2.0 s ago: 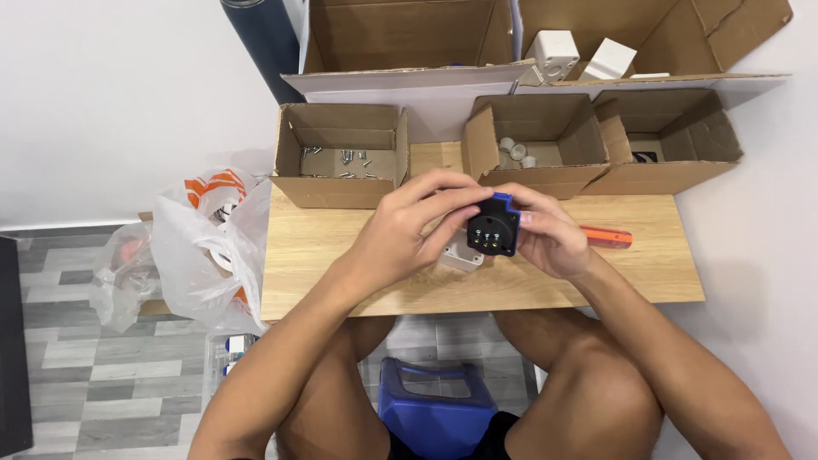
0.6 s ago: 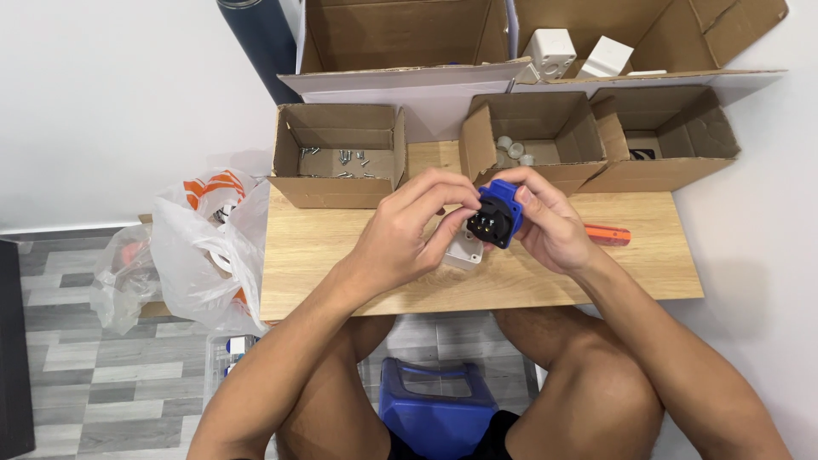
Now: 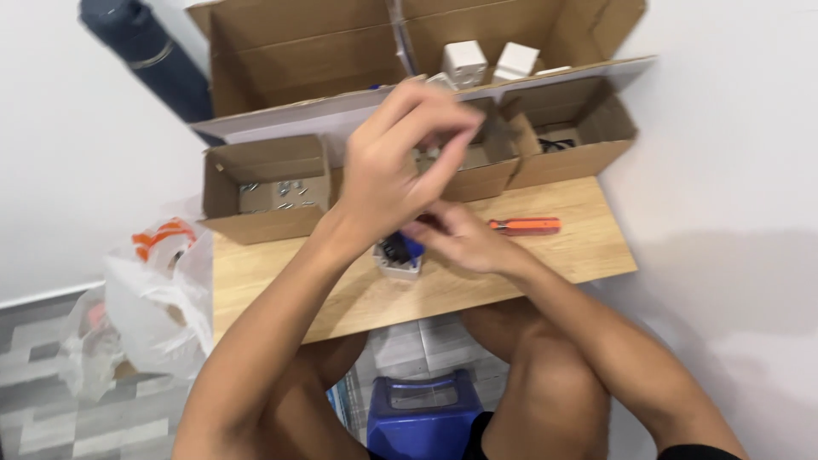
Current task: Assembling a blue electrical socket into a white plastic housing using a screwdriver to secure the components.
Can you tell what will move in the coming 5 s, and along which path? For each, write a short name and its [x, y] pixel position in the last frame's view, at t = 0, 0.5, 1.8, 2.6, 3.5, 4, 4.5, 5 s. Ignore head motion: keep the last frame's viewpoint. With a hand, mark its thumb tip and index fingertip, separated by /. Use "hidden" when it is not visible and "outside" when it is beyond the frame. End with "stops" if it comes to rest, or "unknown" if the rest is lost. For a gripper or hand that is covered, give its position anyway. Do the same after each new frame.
blue electrical socket with black back: [403, 247] [418, 236] [390, 213] [411, 234] [402, 231] [404, 229] [403, 229] [391, 226]
left hand: [468, 124]/[475, 124] [488, 160]/[492, 134] [389, 244]/[374, 173] [393, 263]/[403, 197] [391, 258]/[398, 189] [395, 258]/[396, 182] [394, 266]/[396, 190] [407, 260]/[381, 191]
right hand: [406, 227]/[395, 219] [432, 206]/[410, 193] [403, 247]/[409, 169] [452, 222]/[431, 212] [436, 236]/[424, 210] [423, 252]/[420, 201] [411, 261]/[420, 197] [422, 247]/[413, 188]

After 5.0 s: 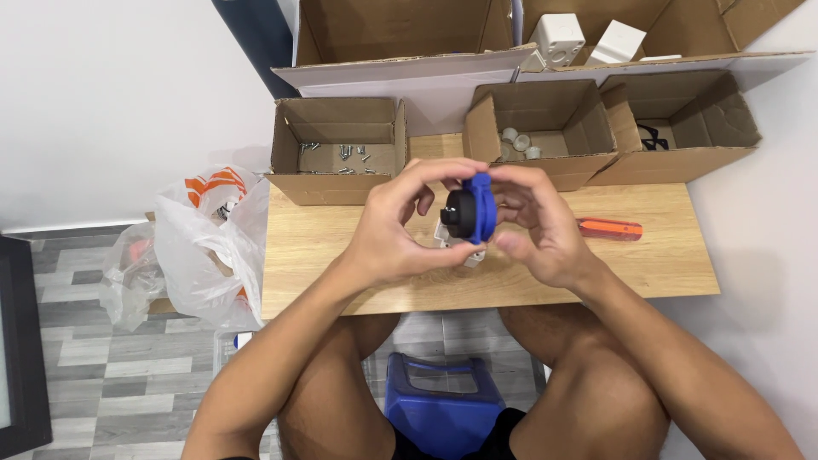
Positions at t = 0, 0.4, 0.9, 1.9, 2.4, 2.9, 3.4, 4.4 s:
blue electrical socket with black back: [469, 210] [475, 212] [481, 210] [458, 188] [381, 287] [377, 332] [371, 347] [367, 351]
orange-handled screwdriver: [582, 226] [582, 226] [582, 226] [582, 226] [543, 227] [549, 292] [555, 348] [509, 348]
left hand: [486, 249]/[472, 170] [494, 242]/[488, 172] [495, 235]/[490, 185] [459, 214]/[457, 152] [370, 307]/[379, 258] [369, 347]/[379, 312] [366, 365]/[388, 338] [360, 365]/[389, 343]
right hand: [496, 237]/[494, 170] [500, 228]/[492, 168] [516, 219]/[489, 162] [514, 231]/[510, 175] [579, 237]/[583, 214] unknown

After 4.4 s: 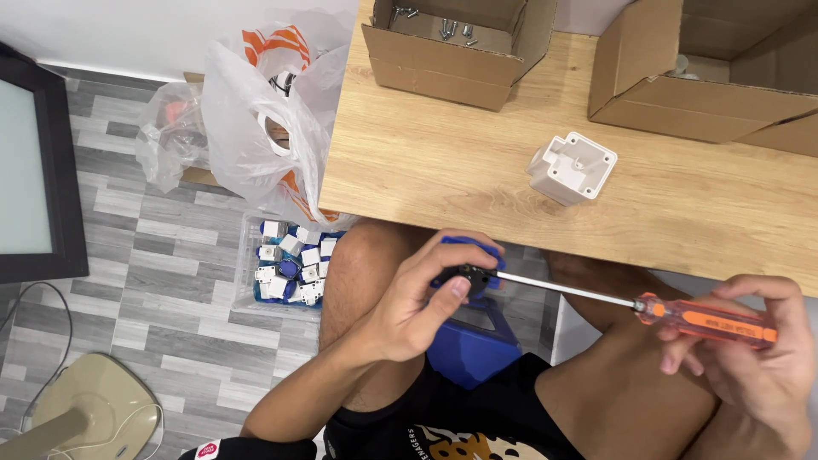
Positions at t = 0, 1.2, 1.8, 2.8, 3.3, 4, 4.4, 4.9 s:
blue electrical socket with black back: [469, 268] [457, 404] [435, 450] [435, 418] [439, 340] [394, 265] [469, 253] [565, 259]
orange-handled screwdriver: [638, 305] [646, 454] outside outside [581, 402] [541, 308] [596, 308] [680, 333]
left hand: [464, 281]/[492, 265] [475, 423]/[485, 399] outside/[471, 453] [452, 437]/[459, 410] [450, 357]/[460, 335] [409, 287]/[415, 258] [484, 276]/[495, 242] [576, 280]/[593, 254]
right hand: [732, 343]/[723, 300] [706, 440]/[720, 411] outside/[679, 446] outside [671, 443]/[666, 394] [641, 332]/[611, 323] [636, 354]/[653, 336] [732, 376]/[707, 359]

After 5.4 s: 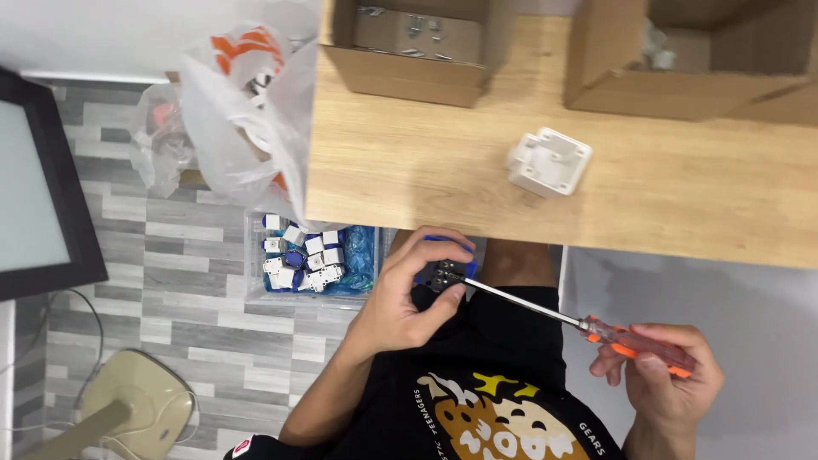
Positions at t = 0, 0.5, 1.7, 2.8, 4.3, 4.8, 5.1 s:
blue electrical socket with black back: [446, 268] [388, 259] [469, 270] [451, 290] [462, 261] [462, 263] [429, 245]
orange-handled screwdriver: [580, 325] [554, 300] [605, 328] [582, 339] [585, 318] [586, 318] [646, 300]
left hand: [460, 286]/[469, 259] [395, 277]/[398, 245] [480, 298]/[494, 264] [461, 319]/[475, 285] [473, 282]/[488, 257] [472, 285]/[490, 262] [434, 267]/[445, 222]
right hand: [648, 357]/[640, 332] [629, 327]/[624, 298] [705, 369]/[651, 350] [625, 373]/[645, 347] [631, 348]/[638, 326] [658, 334]/[632, 332] [721, 328]/[698, 319]

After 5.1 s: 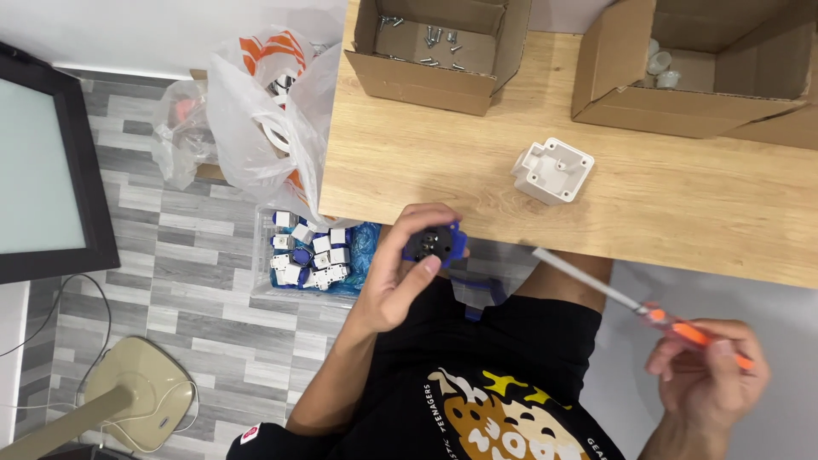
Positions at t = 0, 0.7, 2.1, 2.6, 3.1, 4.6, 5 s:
blue electrical socket with black back: [436, 244] [458, 240] outside outside outside stops
orange-handled screwdriver: [643, 310] [696, 233] [671, 200] [674, 193] stops
left hand: [440, 264]/[452, 222] [452, 267]/[461, 207] [448, 41]/outside outside [579, 180]/[583, 123] [523, 210]/[565, 152] [519, 203]/[545, 141]
right hand: [715, 342]/[694, 333] [755, 267]/[744, 271] [689, 231]/[726, 225] [587, 277]/[599, 275] [580, 270]/[587, 277] [566, 250]/[600, 243] [567, 253]/[599, 245]

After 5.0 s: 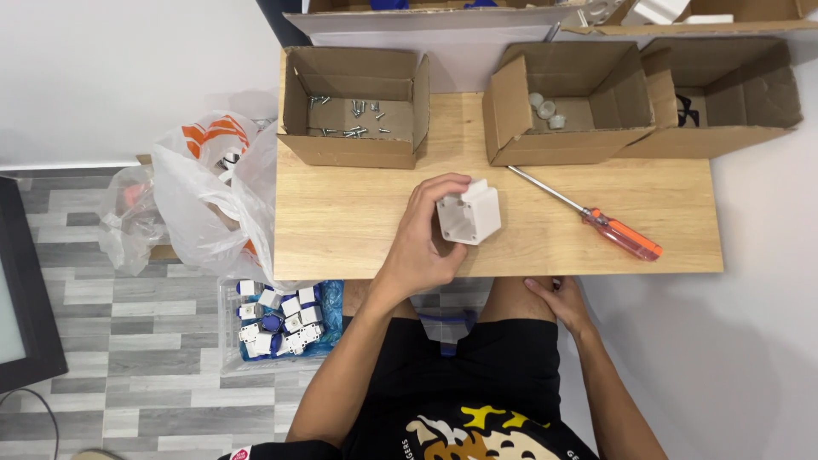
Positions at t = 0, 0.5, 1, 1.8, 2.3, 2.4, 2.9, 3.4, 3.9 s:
white plastic housing: [469, 213] [474, 212] [479, 217] [498, 230] [514, 226] [516, 224] [501, 223] [501, 224] [488, 222]
left hand: [460, 243]/[468, 188] [465, 240]/[469, 183] [465, 243]/[475, 189] [496, 259]/[490, 199] [501, 265]/[486, 184] [500, 269]/[484, 186] [485, 255]/[483, 189] [498, 262]/[488, 191] [497, 254]/[486, 199]
right hand: [522, 277]/[550, 264] [522, 275]/[550, 258] [529, 272]/[553, 258] [539, 285]/[542, 249] [513, 244]/[523, 193] [509, 252]/[526, 197] [511, 255]/[517, 187] [495, 254]/[525, 220] [491, 251]/[514, 195]

